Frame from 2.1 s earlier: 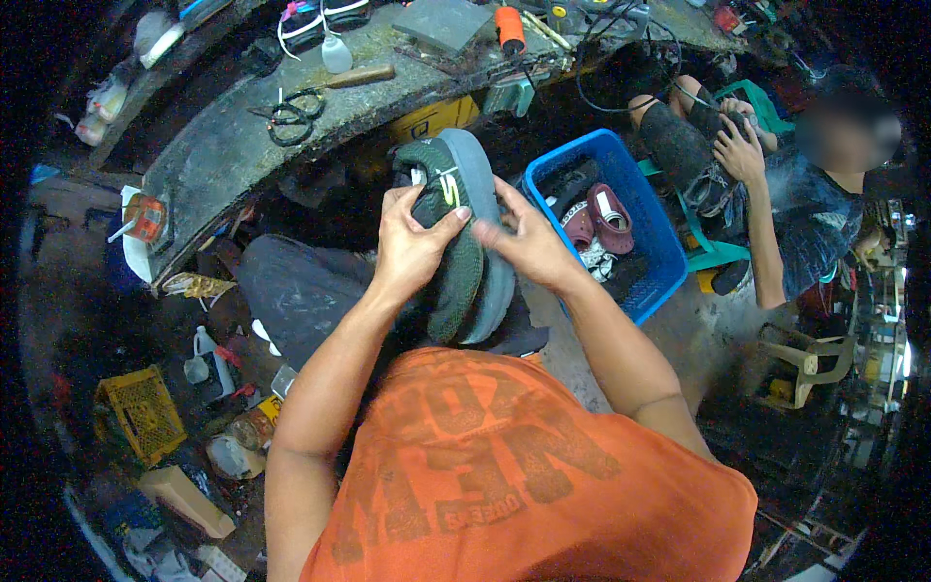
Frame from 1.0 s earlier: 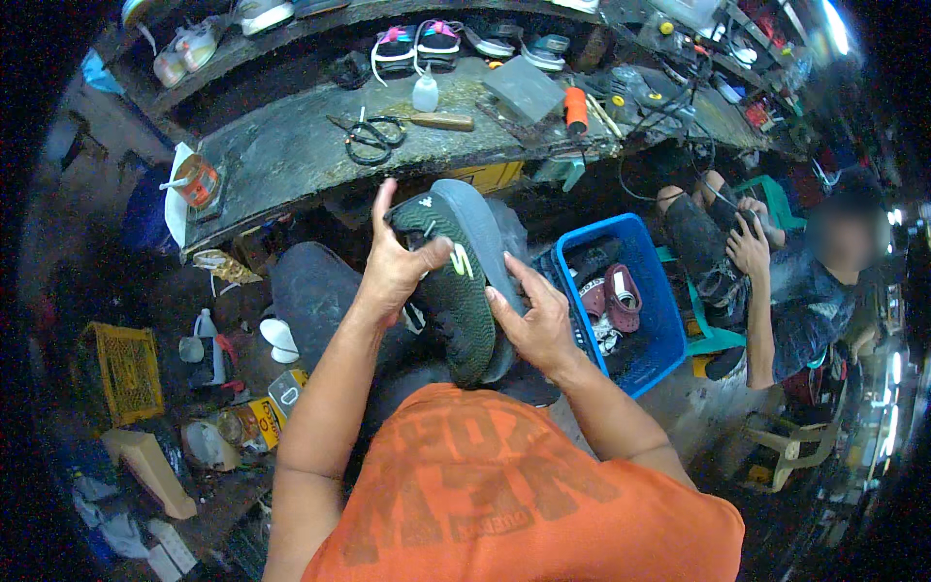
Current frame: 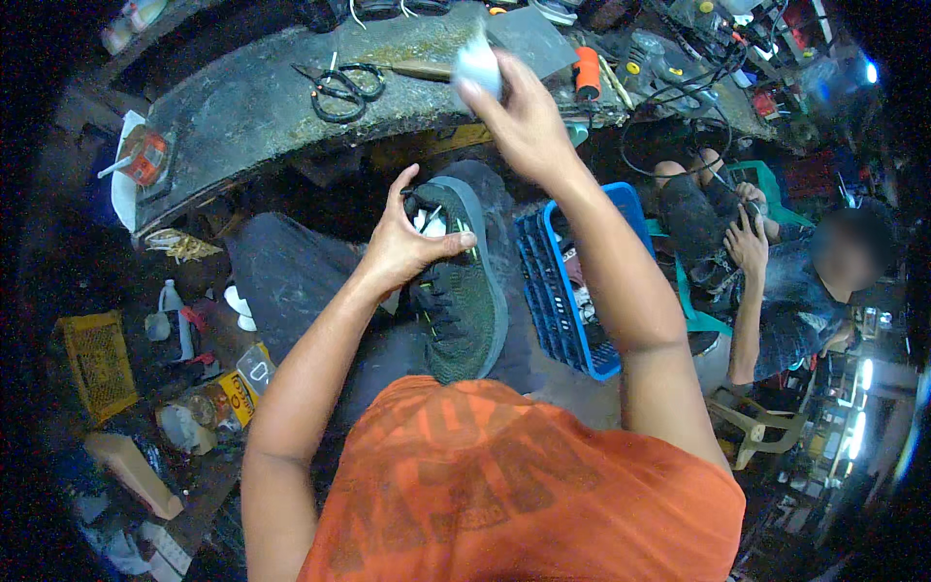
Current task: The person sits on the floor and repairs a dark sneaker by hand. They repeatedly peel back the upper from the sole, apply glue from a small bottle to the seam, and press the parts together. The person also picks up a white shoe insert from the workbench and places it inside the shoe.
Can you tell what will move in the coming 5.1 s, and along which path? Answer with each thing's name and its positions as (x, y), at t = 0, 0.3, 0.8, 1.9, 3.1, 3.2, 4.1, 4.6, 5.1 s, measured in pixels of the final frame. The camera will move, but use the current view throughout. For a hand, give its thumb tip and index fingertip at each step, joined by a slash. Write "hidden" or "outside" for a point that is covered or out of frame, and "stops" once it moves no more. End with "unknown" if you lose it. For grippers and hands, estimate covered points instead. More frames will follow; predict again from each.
small white glue bottle: (477, 67) (525, 289) (509, 307) (500, 314) (532, 281) (526, 276) (511, 279) (551, 244) (541, 217)
left hand: (467, 239)/(425, 180) (475, 236)/(452, 178) (480, 248)/(475, 185) (476, 246)/(480, 187) (487, 208)/(462, 174) (483, 213)/(462, 178) (491, 224)/(479, 181) (492, 220)/(482, 178) (491, 223)/(481, 186)
right hand: (460, 97)/(474, 67) (519, 293)/(515, 282) (504, 306)/(502, 310) (497, 307)/(489, 321) (530, 287)/(521, 264) (526, 280)/(517, 269) (510, 273)/(505, 280) (514, 255)/(533, 239) (508, 226)/(521, 213)

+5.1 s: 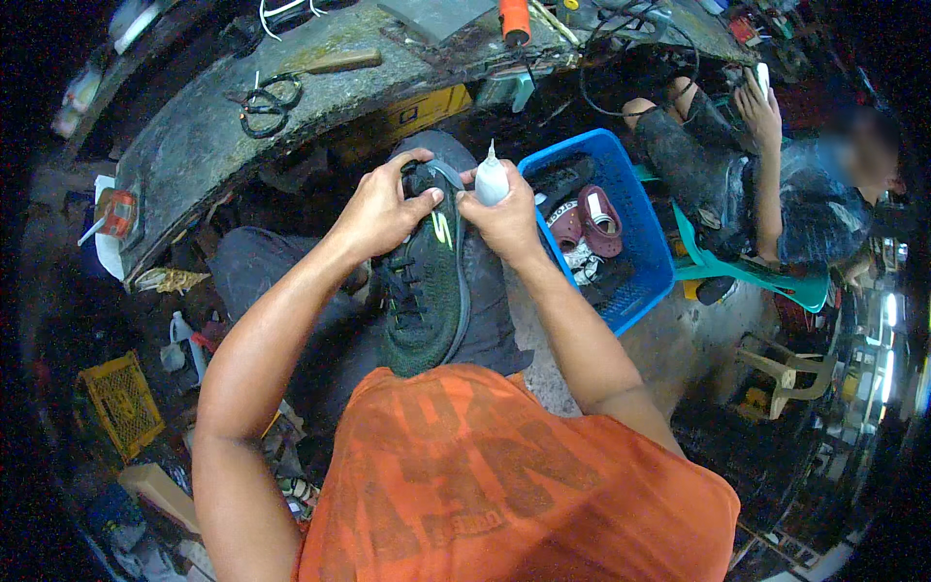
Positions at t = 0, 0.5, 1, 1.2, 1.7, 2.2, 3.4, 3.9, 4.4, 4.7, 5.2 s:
dark green sneaker with gray sole: (428, 268) (445, 222) (381, 252) (361, 256) (375, 248) (384, 243) (408, 249) (414, 255) (387, 259) (376, 295) (383, 241)
small white glue bottle: (492, 179) (515, 209) (477, 204) (507, 229) (489, 264) (515, 255) (541, 241) (518, 241) (498, 237) (490, 305) (508, 247)
left hand: (436, 196)/(423, 160) (451, 255)/(477, 169) (376, 261)/(333, 231) (354, 271)/(342, 269) (412, 251)/(410, 259) (435, 239)/(433, 250) (485, 271)/(484, 270) (488, 272)/(487, 274) (462, 278)/(461, 279) (416, 309)/(434, 327) (448, 239)/(436, 278)
right hand: (458, 196)/(471, 179) (475, 227)/(487, 196) (445, 236)/(460, 202) (480, 252)/(501, 223) (466, 275)/(464, 244) (521, 250)/(499, 237) (547, 247)/(533, 216) (502, 262)/(502, 224) (473, 265)/(478, 226) (455, 331)/(469, 287) (482, 253)/(494, 237)

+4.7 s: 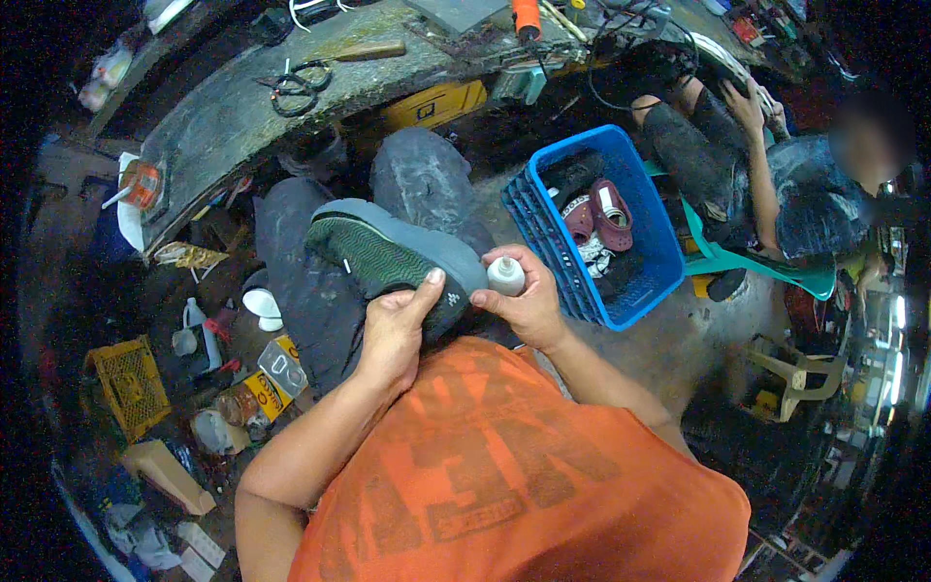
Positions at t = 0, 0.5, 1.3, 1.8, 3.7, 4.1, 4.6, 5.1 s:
dark green sneaker with gray sole: (396, 262) (404, 213) (404, 217) (403, 214) (393, 220) (388, 219) (387, 224) (408, 230)
small white glue bottle: (505, 275) (522, 224) (523, 290) (526, 290) (514, 216) (501, 199) (503, 226) (517, 284)
left hand: (434, 275)/(450, 295) (466, 212)/(453, 249) (469, 219)/(453, 257) (471, 218)/(452, 256) (456, 245)/(450, 263) (461, 240)/(447, 260) (440, 259)/(430, 284) (397, 287)/(389, 304)
right hand: (470, 299)/(484, 259) (498, 228)/(508, 215) (511, 284)/(512, 280) (513, 284)/(517, 290) (476, 229)/(489, 218) (477, 206)/(503, 197) (461, 247)/(487, 225) (475, 284)/(507, 270)

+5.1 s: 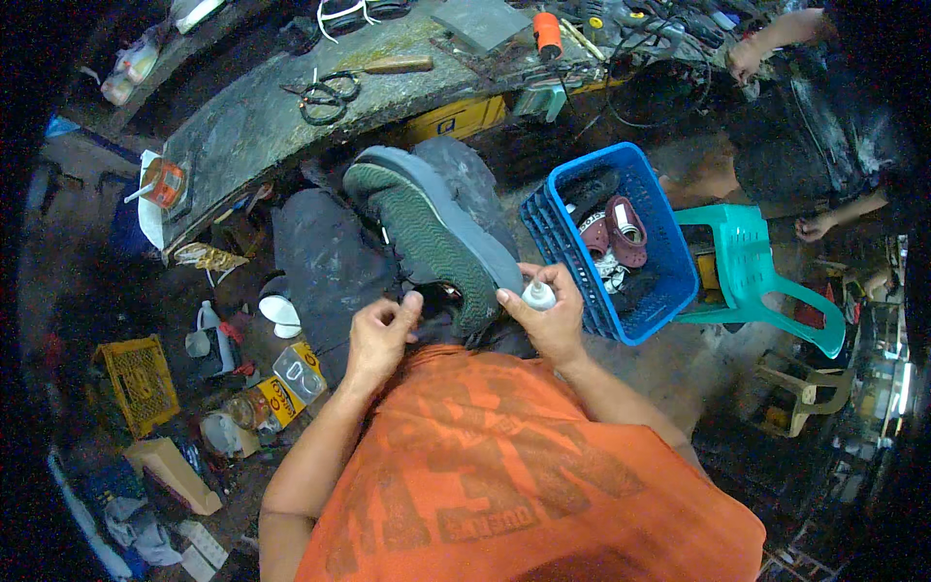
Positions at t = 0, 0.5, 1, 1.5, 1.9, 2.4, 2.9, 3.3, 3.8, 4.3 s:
dark green sneaker with gray sole: (433, 240) (457, 222) (467, 210) (470, 204) (473, 201) (460, 204) (457, 233) (486, 227) (536, 237) (541, 218)
small white glue bottle: (538, 295) (559, 274) (530, 310) (531, 301) (547, 312) (551, 248) (553, 220) (574, 186) (621, 235) (622, 202)
left hand: (421, 296)/(412, 313) (480, 248)/(435, 218) (498, 241)/(463, 208) (498, 244)/(462, 205) (492, 240)/(458, 204) (484, 245)/(453, 209) (425, 299)/(408, 275) (516, 244)/(495, 261) (482, 199)/(542, 216) (543, 211)/(552, 202)
right hand: (498, 295)/(529, 282) (526, 285)/(547, 262) (516, 309)/(518, 293) (516, 290)/(519, 290) (528, 314)/(539, 302) (509, 256)/(533, 249) (517, 251)/(538, 233) (538, 182)/(533, 185) (544, 273)/(590, 213) (572, 197)/(607, 175)

